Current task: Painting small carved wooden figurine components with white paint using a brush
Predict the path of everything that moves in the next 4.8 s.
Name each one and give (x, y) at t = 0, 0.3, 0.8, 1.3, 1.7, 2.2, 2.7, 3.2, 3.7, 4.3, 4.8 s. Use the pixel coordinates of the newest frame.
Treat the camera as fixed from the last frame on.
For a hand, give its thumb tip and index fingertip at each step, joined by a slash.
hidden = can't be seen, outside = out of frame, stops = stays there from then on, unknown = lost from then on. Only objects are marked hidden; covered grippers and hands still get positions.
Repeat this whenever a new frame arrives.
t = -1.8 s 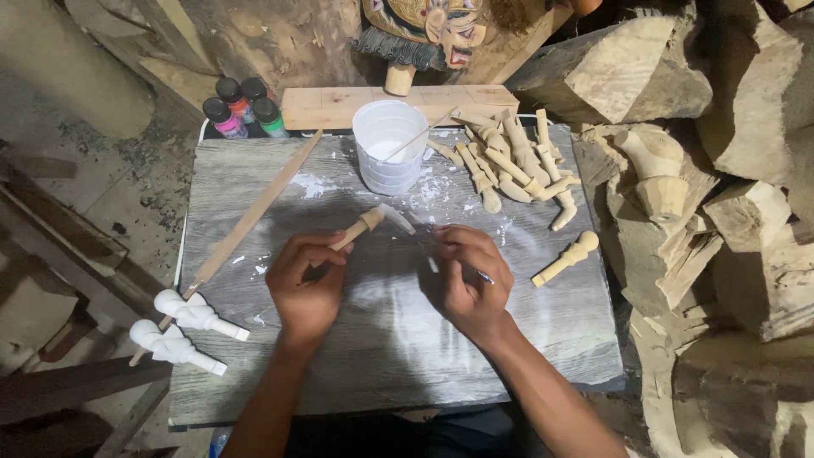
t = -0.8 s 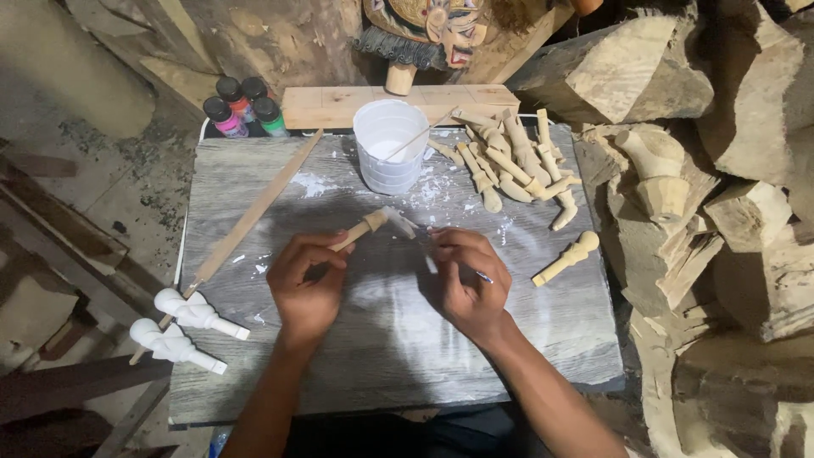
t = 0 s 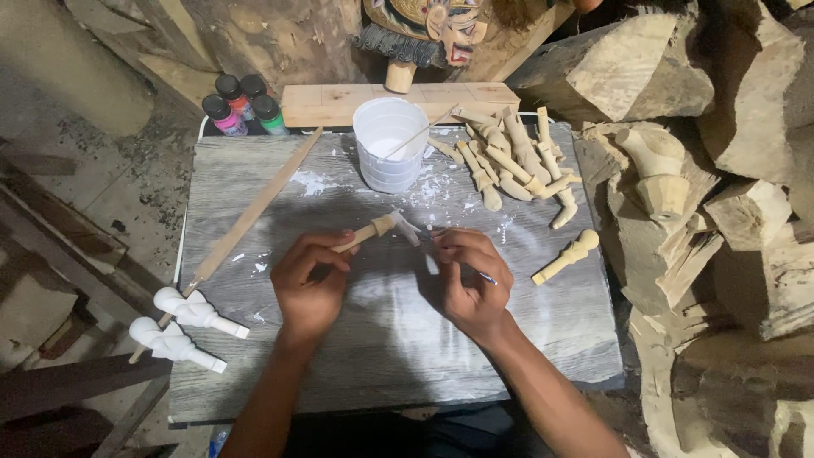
right hand: (446, 259)/(448, 255) (452, 257)/(454, 257) (453, 259)/(455, 260) (459, 258)/(461, 258) (455, 255)/(458, 254) (444, 257)/(448, 256) (437, 259)/(440, 260) (451, 254)/(450, 256) (439, 258)/(438, 263) (446, 253)/(445, 258) (437, 257)/(434, 265)

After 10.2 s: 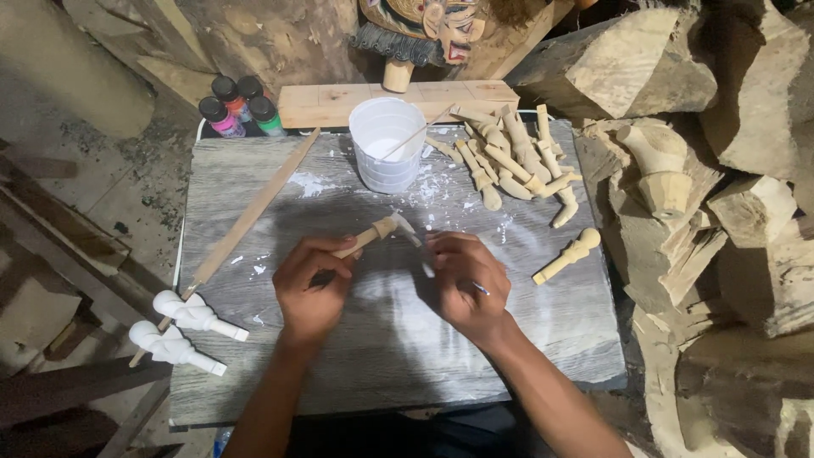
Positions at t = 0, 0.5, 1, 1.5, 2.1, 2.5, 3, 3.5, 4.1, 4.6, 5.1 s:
left hand: (358, 249)/(348, 275) (355, 248)/(346, 272) (352, 247)/(341, 271) (352, 244)/(340, 272) (349, 241)/(338, 269) (348, 240)/(339, 270) (347, 241)/(336, 270) (348, 240)/(337, 269) (349, 240)/(338, 270) (354, 243)/(339, 245) (362, 251)/(347, 247)

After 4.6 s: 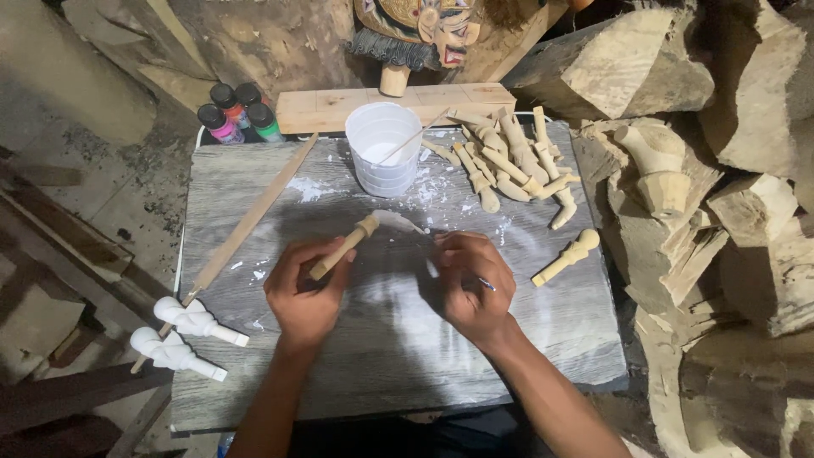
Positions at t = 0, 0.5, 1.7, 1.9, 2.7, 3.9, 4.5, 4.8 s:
carved wooden puppet forearm with white-painted hand: (361, 230) (364, 242) (367, 242) (366, 242) (367, 241) (370, 242) (358, 252) (356, 253)
thin blue paintbrush: (454, 257) (449, 257) (440, 259) (445, 258) (444, 257) (451, 250) (442, 257) (432, 260)
left hand: (352, 247)/(336, 250) (360, 255)/(345, 251) (366, 257)/(352, 258) (368, 259)/(354, 258) (366, 260)/(354, 259) (362, 254)/(357, 252) (347, 257)/(330, 239) (344, 256)/(330, 237)
right hand: (448, 251)/(446, 259) (444, 254)/(441, 263) (434, 252)/(426, 262) (438, 249)/(432, 260) (435, 249)/(431, 260) (445, 243)/(448, 247) (433, 256)/(450, 247) (423, 262)/(437, 255)

